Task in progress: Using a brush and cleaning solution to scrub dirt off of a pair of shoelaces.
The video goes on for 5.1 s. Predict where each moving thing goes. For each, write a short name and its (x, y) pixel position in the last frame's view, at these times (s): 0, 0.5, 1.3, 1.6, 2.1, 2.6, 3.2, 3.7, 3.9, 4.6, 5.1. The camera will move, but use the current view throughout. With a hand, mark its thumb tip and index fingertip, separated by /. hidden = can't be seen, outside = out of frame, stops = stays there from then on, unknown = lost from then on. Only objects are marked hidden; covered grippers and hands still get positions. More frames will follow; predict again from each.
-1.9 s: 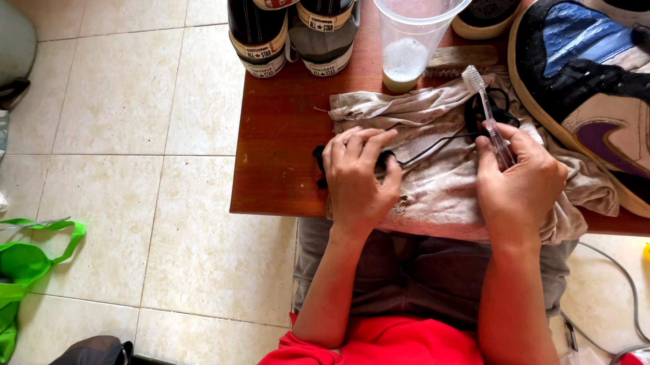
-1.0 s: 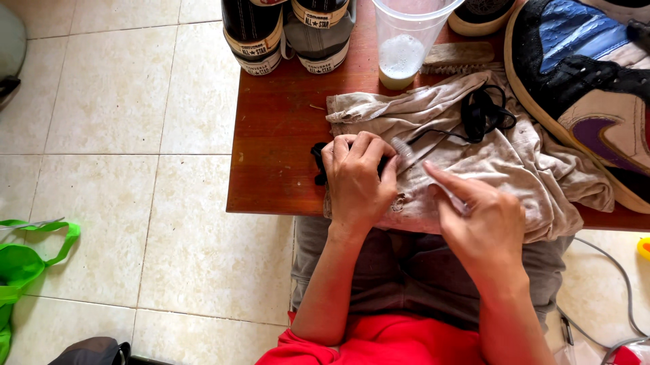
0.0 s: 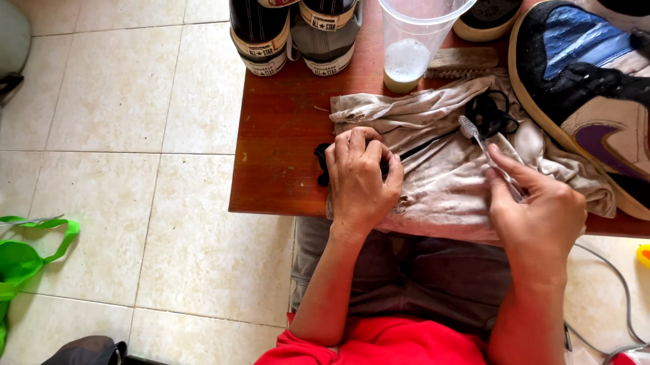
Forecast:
clear plastic toothbrush: (492, 158) (495, 155) (514, 180) (502, 166) (484, 155) (457, 138) (507, 107) (484, 119) (478, 146) (449, 145) (462, 130)
black shoelace: (437, 140) (436, 134) (442, 135) (441, 133) (432, 133) (436, 132) (436, 136) (437, 146) (450, 173) (428, 158) (432, 147)
left hand: (392, 157)/(385, 163) (391, 155)/(383, 161) (391, 155)/(384, 161) (393, 155)/(386, 161) (394, 154)/(386, 163) (412, 155)/(404, 153) (380, 153)/(389, 140) (400, 154)/(404, 145) (405, 165)/(409, 164) (397, 155)/(398, 150) (400, 162)/(403, 164)
right hand: (491, 170)/(503, 147) (494, 170)/(507, 142) (535, 193)/(529, 177) (506, 188)/(513, 153) (491, 174)/(495, 148) (453, 162)/(462, 130) (498, 125)/(501, 121) (478, 139)/(490, 116) (478, 164)/(488, 132) (452, 164)/(461, 155) (456, 149)/(470, 121)

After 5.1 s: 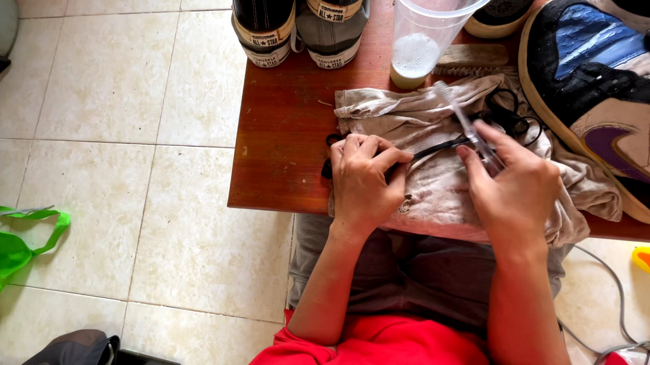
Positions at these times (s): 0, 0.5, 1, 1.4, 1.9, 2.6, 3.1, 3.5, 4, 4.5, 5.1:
clear plastic toothbrush: (469, 130) (508, 164) (529, 112) outside outside outside (523, 8) (535, 19) (525, 86) (474, 180) (472, 186)
black shoelace: (439, 147) (446, 146) (459, 134) (457, 127) (456, 119) (457, 124) (464, 131) (464, 135) stops
left hand: (405, 161)/(408, 163) (402, 165)/(406, 166) (404, 163)/(406, 164) (406, 155)/(407, 156) (406, 147)/(404, 151) (405, 151)/(407, 151) (409, 156)/(410, 156) (409, 156)/(411, 157) (413, 159)/(418, 157) (414, 165)/(407, 167) (408, 162)/(405, 161)
right hand: (462, 149)/(478, 121) (509, 176)/(523, 154) (536, 138)/(561, 146) outside (436, 2)/outside outside (521, 36)/(590, 36) (543, 41)/(561, 3) (536, 104)/(562, 63) (487, 202)/(484, 180) (482, 203)/(476, 177)

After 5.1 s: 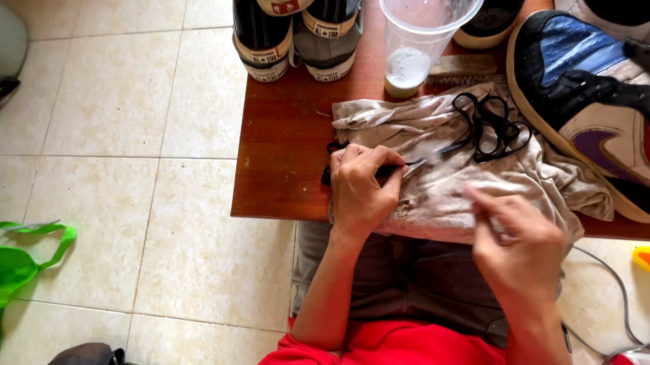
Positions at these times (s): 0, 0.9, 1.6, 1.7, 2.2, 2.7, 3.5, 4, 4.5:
clear plastic toothbrush: (465, 191) (478, 173) (415, 152) (414, 150) (470, 127) (453, 190) (443, 187) (462, 186) (495, 170)
black shoelace: (459, 143) (467, 137) (465, 141) (465, 141) (448, 159) (457, 146) (456, 148) (461, 149) (441, 152)
left hand: (402, 169)/(399, 168) (412, 170)/(405, 169) (413, 167)/(414, 155) (415, 167)/(416, 153) (390, 174)/(407, 149) (404, 162)/(396, 162) (406, 168)/(397, 164) (403, 172)/(398, 169) (399, 171)/(396, 171)
right hand: (475, 207)/(468, 182) (491, 197)/(490, 169) (422, 169)/(422, 156) (432, 162)/(424, 156) (475, 148)/(481, 133) (461, 218)/(460, 187) (461, 210)/(454, 184) (467, 203)/(469, 177) (510, 188)/(510, 162)

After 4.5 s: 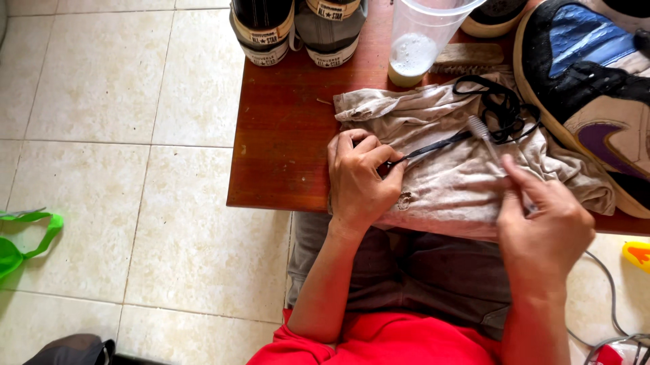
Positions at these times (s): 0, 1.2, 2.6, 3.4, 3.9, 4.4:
clear plastic toothbrush: (500, 162) (480, 188) (504, 161) (489, 101) (472, 162) (431, 163)
black shoelace: (447, 142) (471, 138) (447, 143) (449, 134) (445, 159) (448, 149)
left hand: (402, 161)/(399, 161) (407, 156)/(414, 164) (401, 168)/(397, 171) (410, 157)/(412, 151) (383, 167)/(378, 148) (377, 166)/(370, 147)
right hand: (513, 181)/(515, 154) (478, 201)/(482, 172) (517, 184)/(516, 151) (488, 113)/(496, 108) (471, 181)/(481, 156) (442, 179)/(437, 156)

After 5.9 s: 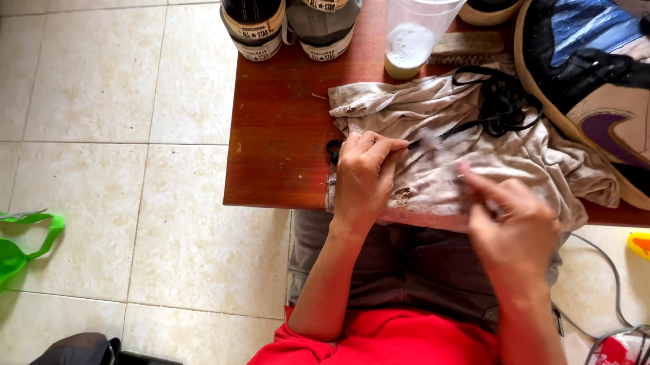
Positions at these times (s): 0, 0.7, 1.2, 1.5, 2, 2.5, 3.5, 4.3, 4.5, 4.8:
clear plastic toothbrush: (459, 170) (444, 179) (500, 157) (466, 171) (482, 169) (496, 162) (457, 180) (432, 140) (458, 108) (521, 84)
black shoelace: (462, 127) (459, 121) (450, 128) (454, 116) (453, 118) (447, 124) (463, 126) (463, 124) (440, 140) (456, 128)
left hand: (402, 149)/(405, 143) (401, 152)/(394, 148) (402, 156)/(394, 149) (401, 157)/(399, 149) (414, 157)/(409, 152) (410, 157)/(407, 151) (413, 161)/(415, 159) (417, 154)/(410, 153) (415, 154)/(410, 137) (416, 153)/(408, 141)
right hand: (481, 201)/(467, 162) (465, 206)/(453, 172) (510, 175)/(510, 147) (484, 196)/(471, 159) (493, 183)/(488, 159) (505, 181)/(507, 155) (471, 201)/(465, 173) (427, 158)/(435, 139) (455, 129)/(459, 125) (509, 110)/(515, 97)

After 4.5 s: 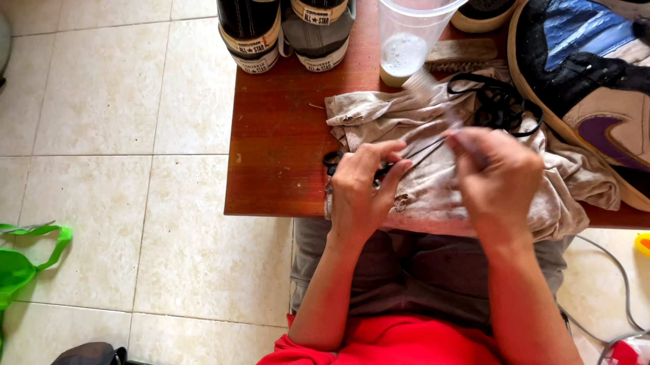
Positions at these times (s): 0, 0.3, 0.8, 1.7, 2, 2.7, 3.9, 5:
clear plastic toothbrush: (449, 117) (511, 91) (469, 176) (509, 161) (481, 179) (464, 186) (462, 173) (423, 123)
black shoelace: (432, 148) (448, 136) (465, 133) (447, 139) (457, 134) (463, 131) (441, 133) (444, 121)
left hand: (408, 162)/(401, 146) (409, 162)/(401, 149) (397, 163)/(393, 163) (387, 165)/(380, 166) (387, 168)/(388, 165) (391, 172)/(388, 161) (406, 168)/(390, 166) (414, 170)/(410, 153)
right hand: (447, 137)/(450, 133) (500, 116)/(506, 104) (468, 192)/(472, 169) (524, 183)/(529, 154) (494, 193)/(493, 168) (475, 205)/(468, 176) (432, 185)/(457, 143) (415, 161)/(422, 157)

